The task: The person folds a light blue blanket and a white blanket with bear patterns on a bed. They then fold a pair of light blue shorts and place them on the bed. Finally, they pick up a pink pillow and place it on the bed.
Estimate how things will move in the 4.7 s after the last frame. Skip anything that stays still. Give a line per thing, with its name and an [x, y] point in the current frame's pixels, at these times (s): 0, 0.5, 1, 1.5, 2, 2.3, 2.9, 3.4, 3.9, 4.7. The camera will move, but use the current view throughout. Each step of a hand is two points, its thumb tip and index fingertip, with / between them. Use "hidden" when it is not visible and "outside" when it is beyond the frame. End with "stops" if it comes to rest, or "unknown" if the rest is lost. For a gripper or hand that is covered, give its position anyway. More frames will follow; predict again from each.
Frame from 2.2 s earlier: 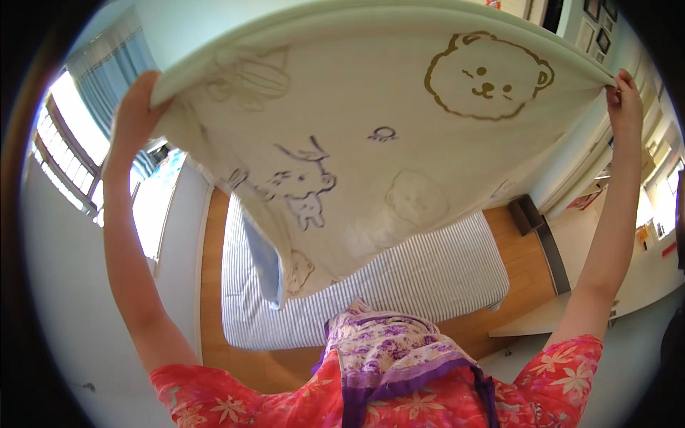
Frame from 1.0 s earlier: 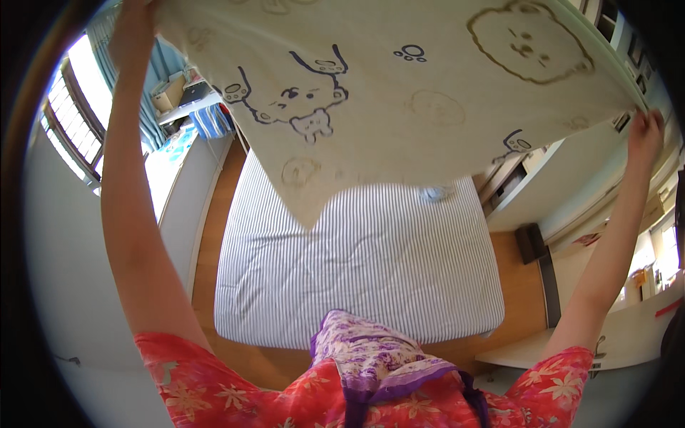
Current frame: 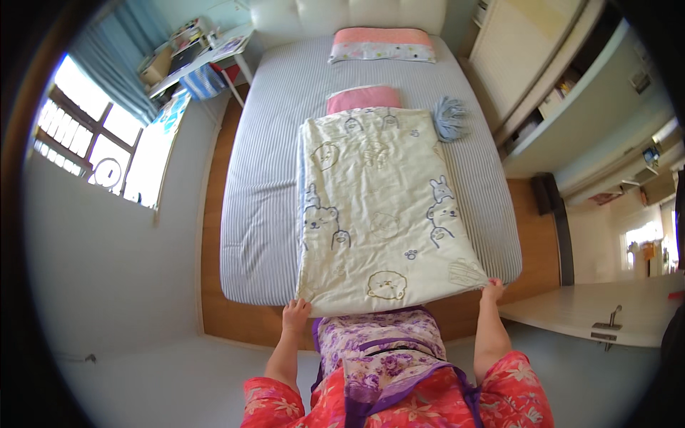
light blue T-shirt with daisy print: [451, 118] [451, 118] [451, 118] [451, 118] [451, 118] [451, 118] [451, 118] [451, 118] [509, 161] [504, 151]
white door with lever handle: [599, 312] [599, 312] [599, 312] [634, 295] [629, 277] hidden hidden hidden hidden [643, 294]
left hand: [304, 311]/[304, 311] [326, 318]/[327, 316] [408, 317]/[406, 317] [438, 295]/[435, 294] [482, 253]/[479, 253] [538, 218]/[536, 218] [511, 197]/[507, 195] [462, 137]/[457, 136] [531, 119]/[529, 115] [576, 148]/[565, 147]
right hand: [489, 285]/[487, 280] [461, 326]/[458, 323] [495, 319]/[493, 317] [546, 329]/[550, 326] [558, 306]/[556, 309] [575, 268]/[574, 271] [548, 176]/[545, 176] [560, 177]/[558, 177] [531, 120]/[525, 118] [591, 134]/[588, 127]

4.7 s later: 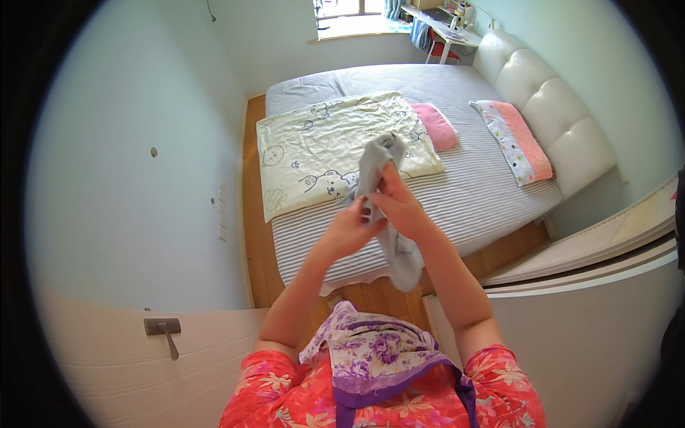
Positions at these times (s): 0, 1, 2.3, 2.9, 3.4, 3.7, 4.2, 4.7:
light blue T-shirt with daisy print: [383, 198] [361, 213] [304, 236] [316, 225] [340, 209] [351, 178] [399, 181] [335, 175]
left hand: [370, 218]/[362, 195] [409, 241]/[422, 216] [305, 160]/[315, 160] [324, 213]/[319, 207] [307, 146]/[310, 142] [344, 134]/[331, 110] [328, 173]/[332, 185] [320, 114]/[353, 119]
right hand: [375, 196]/[367, 163] [347, 218]/[346, 205] [382, 203]/[377, 200] [313, 226]/[322, 210] [414, 178]/[412, 174] [358, 140]/[353, 134] [439, 86]/[441, 86] [370, 176]/[364, 164]

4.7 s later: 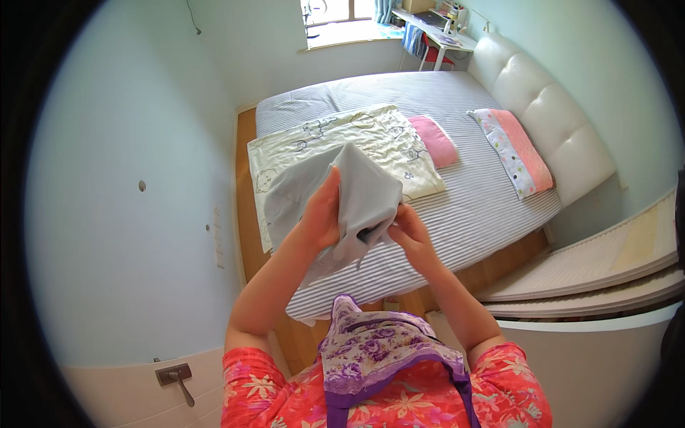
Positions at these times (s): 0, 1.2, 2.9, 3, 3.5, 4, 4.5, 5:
light blue T-shirt with daisy print: [342, 209] [374, 237] [361, 179] [357, 139] [360, 211] [360, 247] [371, 260] [357, 227]
left hand: [332, 169]/[368, 173] [314, 222]/[330, 207] [270, 138]/[267, 137] [246, 120]/[242, 121] [325, 282]/[329, 277] [341, 312]/[343, 307] [343, 333]/[345, 329] [309, 242]/[303, 237]
right hand: [387, 233]/[380, 220] [394, 241]/[390, 216] [467, 127]/[472, 113] [479, 106]/[479, 92] [458, 212]/[456, 208] [414, 285]/[416, 287] [441, 295]/[439, 293] [405, 218]/[405, 221]

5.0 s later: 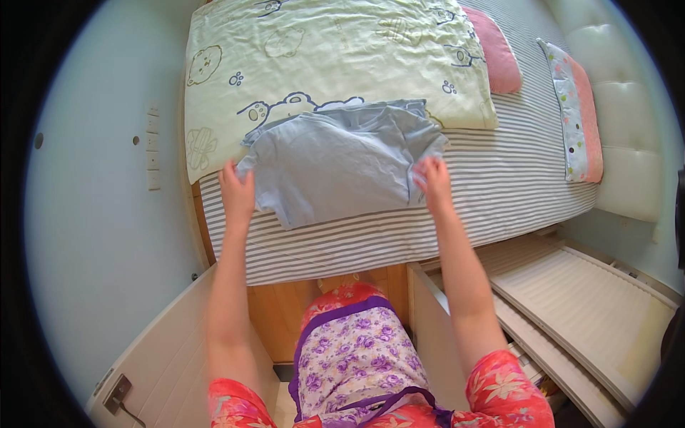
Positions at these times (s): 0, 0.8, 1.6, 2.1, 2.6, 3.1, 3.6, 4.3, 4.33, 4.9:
light blue T-shirt with daisy print: [340, 163] [351, 165] [309, 289] [351, 182] [350, 219] [360, 213] [357, 214] [355, 212] [355, 211] [361, 218]
left hand: [251, 181]/[242, 170] [235, 219]/[242, 217] [165, 207]/[176, 212] [182, 220]/[188, 224] [276, 269]/[276, 272] [274, 237]/[269, 224] [263, 202]/[260, 199] [272, 253]/[270, 257] [273, 255]/[272, 259] [291, 249]/[287, 248]
right hand: [429, 161]/[426, 163] [461, 195]/[455, 191] [441, 275]/[439, 267] [502, 234]/[504, 223] [435, 260]/[440, 257] [418, 213]/[420, 202] [430, 220]/[433, 213] [430, 255]/[429, 259] [430, 255]/[427, 258] [407, 255]/[410, 250]

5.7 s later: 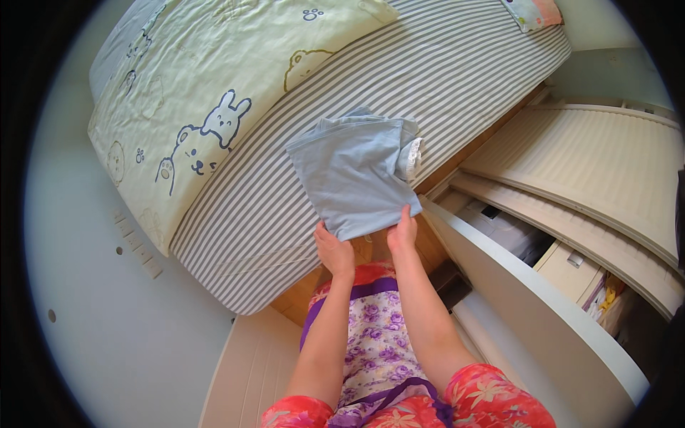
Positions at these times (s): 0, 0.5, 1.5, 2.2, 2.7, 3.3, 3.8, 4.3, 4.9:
light blue T-shirt with daisy print: [355, 174] [354, 175] [236, 161] [163, 131] stops
pink pillow with dotted and brown bands: [532, 14] [532, 14] [532, 14] [532, 14] [532, 14] [532, 14] outside [419, 86] [340, 79]
left hand: [344, 237]/[323, 223] [299, 177]/[302, 175] [126, 162]/[142, 144] [200, 261]/[198, 258] [334, 156]/[339, 144] [396, 57]/[397, 40] [393, 62]/[394, 44] [383, 40]/[386, 46] [435, 219]/[422, 165]
right hand: [404, 204]/[398, 201] [354, 228]/[347, 230] [295, 253]/[280, 227] [337, 272]/[335, 273] [403, 172]/[399, 171] [528, 43]/[530, 52] [617, 40]/[609, 31] [457, 208]/[447, 195] [478, 115]/[470, 111]

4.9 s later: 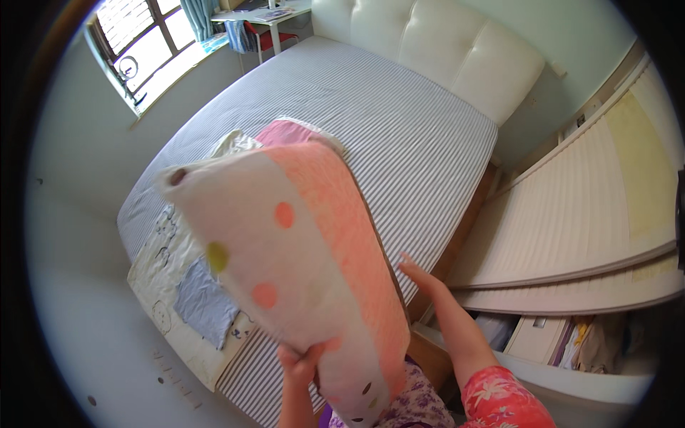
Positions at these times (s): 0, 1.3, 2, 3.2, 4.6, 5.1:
light blue T-shirt with daisy print: [203, 303] [203, 303] [203, 303] [203, 303] [291, 346] [289, 322]
pink pillow with dotted and brown bands: [305, 267] hidden hidden [311, 297] [335, 275] [335, 275]

